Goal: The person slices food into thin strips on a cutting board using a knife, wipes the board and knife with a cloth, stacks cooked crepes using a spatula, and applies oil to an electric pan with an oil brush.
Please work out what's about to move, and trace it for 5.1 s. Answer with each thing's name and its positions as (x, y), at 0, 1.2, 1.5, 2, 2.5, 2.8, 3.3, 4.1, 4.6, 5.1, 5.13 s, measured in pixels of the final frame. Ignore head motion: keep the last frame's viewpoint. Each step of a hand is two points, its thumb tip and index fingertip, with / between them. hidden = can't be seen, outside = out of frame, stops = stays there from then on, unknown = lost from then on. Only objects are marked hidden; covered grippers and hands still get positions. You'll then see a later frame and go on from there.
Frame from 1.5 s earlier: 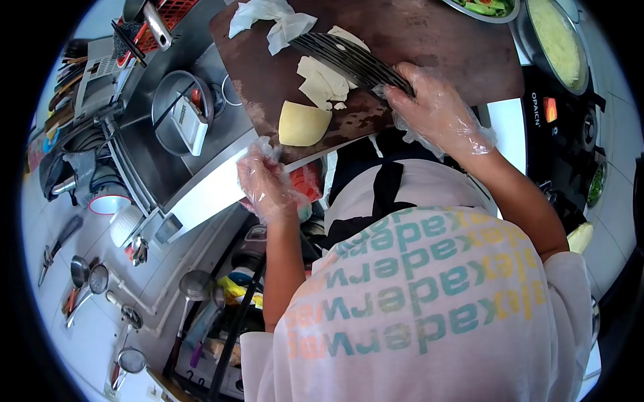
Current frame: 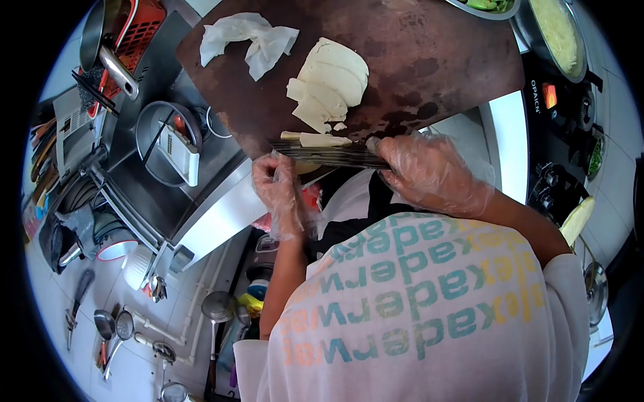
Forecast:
black patterned kitchen knife: (337, 155) (337, 156) (337, 155) (330, 151) (335, 151) (330, 146) (326, 144) (395, 32) (395, 26) (404, 28) (405, 28)
pale yellow tofu block: (306, 161) (304, 161) (304, 161) (303, 161) (303, 160) (303, 158) (303, 158) (306, 154) (318, 164) (292, 213) (289, 220)
left hand: (282, 154)/(279, 162) (286, 154)/(277, 166) (290, 154)/(280, 166) (293, 152)/(280, 166) (296, 152)/(281, 166) (294, 151)/(281, 163) (297, 150)/(280, 165) (325, 148)/(288, 144) (335, 168)/(297, 169) (321, 211)/(241, 220) (315, 217)/(239, 220)
right hand: (384, 172)/(390, 157) (383, 172)/(389, 160) (382, 169)/(384, 154) (380, 156)/(381, 148) (390, 158)/(391, 152) (380, 150)/(380, 145) (370, 154)/(371, 146) (421, 64)/(423, 39) (436, 73)/(427, 39) (456, 88)/(461, 57) (461, 87)/(466, 55)

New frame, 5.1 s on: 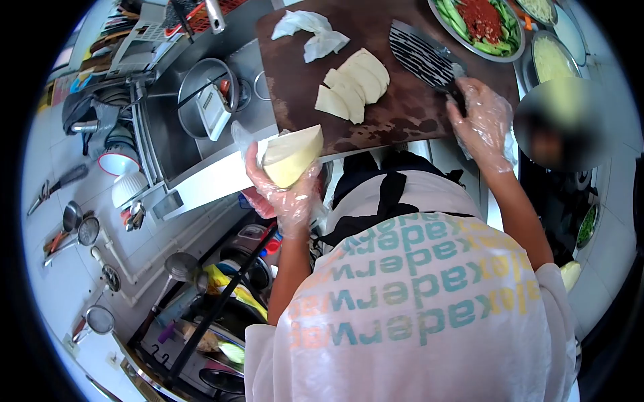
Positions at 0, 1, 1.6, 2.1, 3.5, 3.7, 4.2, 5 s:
black patterned kitchen knife: (428, 60) (437, 70) stops
pale yellow tofu block: (293, 156) (265, 256) (185, 391) outside hidden hidden hidden hidden
left hand: (314, 160)/(254, 142) (288, 278)/(242, 258) (245, 352)/(236, 344) (258, 350)/(250, 339) (394, 250)/(383, 244) (466, 242)/(457, 232) (499, 250)/(498, 243) (501, 243)/(488, 242)
right hand: (455, 102)/(462, 78) (277, 265)/(260, 235) (201, 401)/(169, 379) outside (476, 291)/(473, 286) (489, 308)/(484, 308) (461, 344)/(451, 341) (546, 229)/(563, 215)

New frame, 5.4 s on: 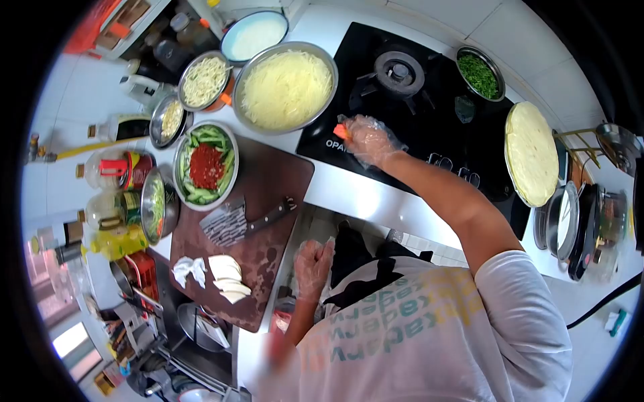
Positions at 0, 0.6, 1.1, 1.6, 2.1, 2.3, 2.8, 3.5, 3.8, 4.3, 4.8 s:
crumpled white wipe: (189, 270) (189, 270) (189, 270) (189, 270) (189, 270) (189, 270) (189, 270) (175, 271) (178, 267) stops
red-orange fruit piece: (342, 131) (523, 382) (450, 212) (399, 142) (389, 130) stops
left hand: (331, 243)/(317, 259) (393, 213)/(373, 220) (397, 214)/(378, 220) (347, 229)/(330, 239) (329, 276)/(319, 291) (312, 300)/(308, 308) (218, 308)/(204, 304) (186, 290)/(169, 288) (226, 291)/(203, 282) (234, 289)/(210, 287) (230, 288)/(213, 285)
right hand: (347, 141)/(347, 124) (536, 377)/(541, 346) (504, 347)/(519, 309) (388, 155)/(392, 130) (389, 137)/(393, 118) (380, 175)/(373, 163) (288, 240)/(273, 233) (265, 236)/(244, 225) (262, 243)/(239, 230) (269, 251)/(245, 235) (273, 252)/(249, 236)

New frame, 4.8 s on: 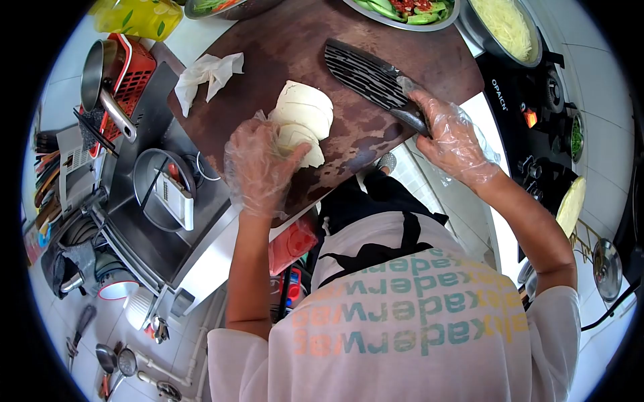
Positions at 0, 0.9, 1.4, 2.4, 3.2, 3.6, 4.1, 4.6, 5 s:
black patterned kitchen knife: (378, 84) (375, 85) (384, 81) (345, 83) (315, 98) (313, 95) (316, 98) (315, 94) (316, 100)
left hand: (301, 146)/(276, 126) (279, 139)/(265, 124) (295, 163)/(285, 151) (295, 126)/(295, 103) stops
right hand: (427, 134)/(414, 94) (423, 138)/(411, 99) (421, 134)/(417, 101) (379, 114)/(368, 91) (361, 119)/(345, 92) (356, 113)/(345, 96) (360, 115)/(343, 92) (361, 112)/(351, 97) (359, 115)/(344, 91)

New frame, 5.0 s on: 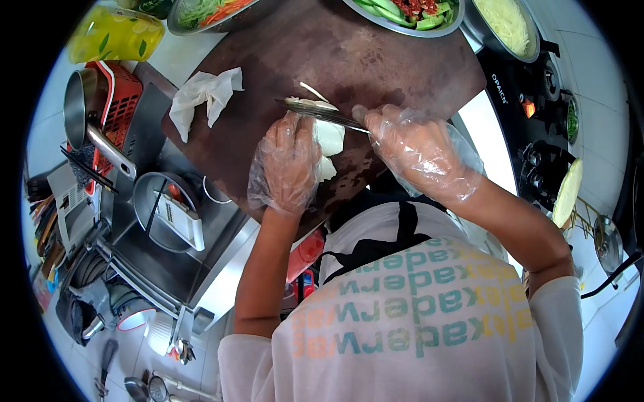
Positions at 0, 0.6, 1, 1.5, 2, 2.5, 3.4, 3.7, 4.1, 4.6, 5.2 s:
black patterned kitchen knife: (328, 116) (336, 106) (326, 114) (334, 106) (326, 111) (325, 118) (320, 123) (325, 113) (318, 126) (325, 132) (326, 118)
left hand: (311, 143)/(310, 117) (313, 140)/(310, 114) (312, 141)/(308, 117) (310, 140)/(308, 117) (312, 141)/(309, 117) (311, 141)/(309, 117) (311, 140)/(307, 123) (312, 141)/(309, 123) (312, 142)/(305, 126) (313, 143)/(306, 129) (313, 143)/(308, 133)
right hand: (378, 133)/(362, 110) (380, 123)/(373, 112) (379, 133)/(368, 118) (382, 124)/(377, 118) (373, 124)/(369, 119) (371, 132)/(366, 124) (367, 140)/(362, 131) (371, 132)/(364, 123) (366, 144)/(358, 133) (373, 148)/(366, 138) (373, 136)/(368, 128)

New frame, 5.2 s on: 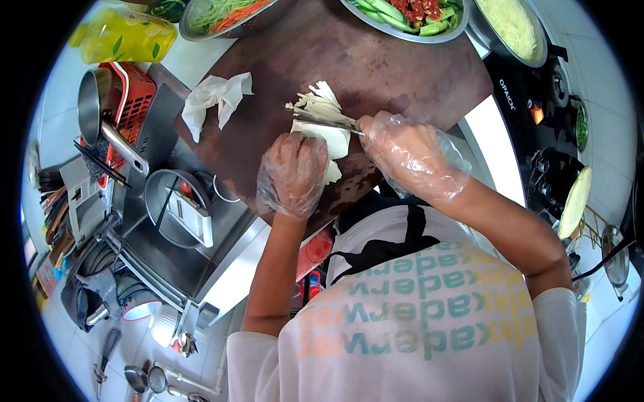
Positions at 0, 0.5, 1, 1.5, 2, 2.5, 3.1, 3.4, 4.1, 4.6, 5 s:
black patterned kitchen knife: (330, 123) (320, 135) (323, 142) (326, 132) (322, 142) (323, 149) (323, 134) (320, 152) (321, 150) (324, 137) (321, 154)
pile of tofu slices: (327, 149) (330, 155) (329, 160) (327, 153) (329, 160) (329, 165) (325, 152) (328, 167) (329, 167) (326, 157) (328, 168)
left hand: (319, 147)/(314, 137) (322, 149)/(316, 139) (319, 151)/(313, 141) (322, 156)/(315, 143) (322, 154)/(316, 141) (323, 159)/(314, 144) (322, 161)/(313, 147) (321, 161)/(313, 145) (322, 160)/(313, 146) (318, 164)/(314, 149) (316, 162)/(313, 149)
right hand: (375, 141)/(370, 133) (367, 150)/(360, 144) (370, 154)/(363, 144) (368, 144)/(364, 136) (367, 156)/(360, 148) (372, 162)/(364, 153) (368, 150)/(365, 144) (363, 163)/(358, 155) (367, 164)/(359, 157) (365, 152)/(361, 146) (363, 168)/(356, 160)

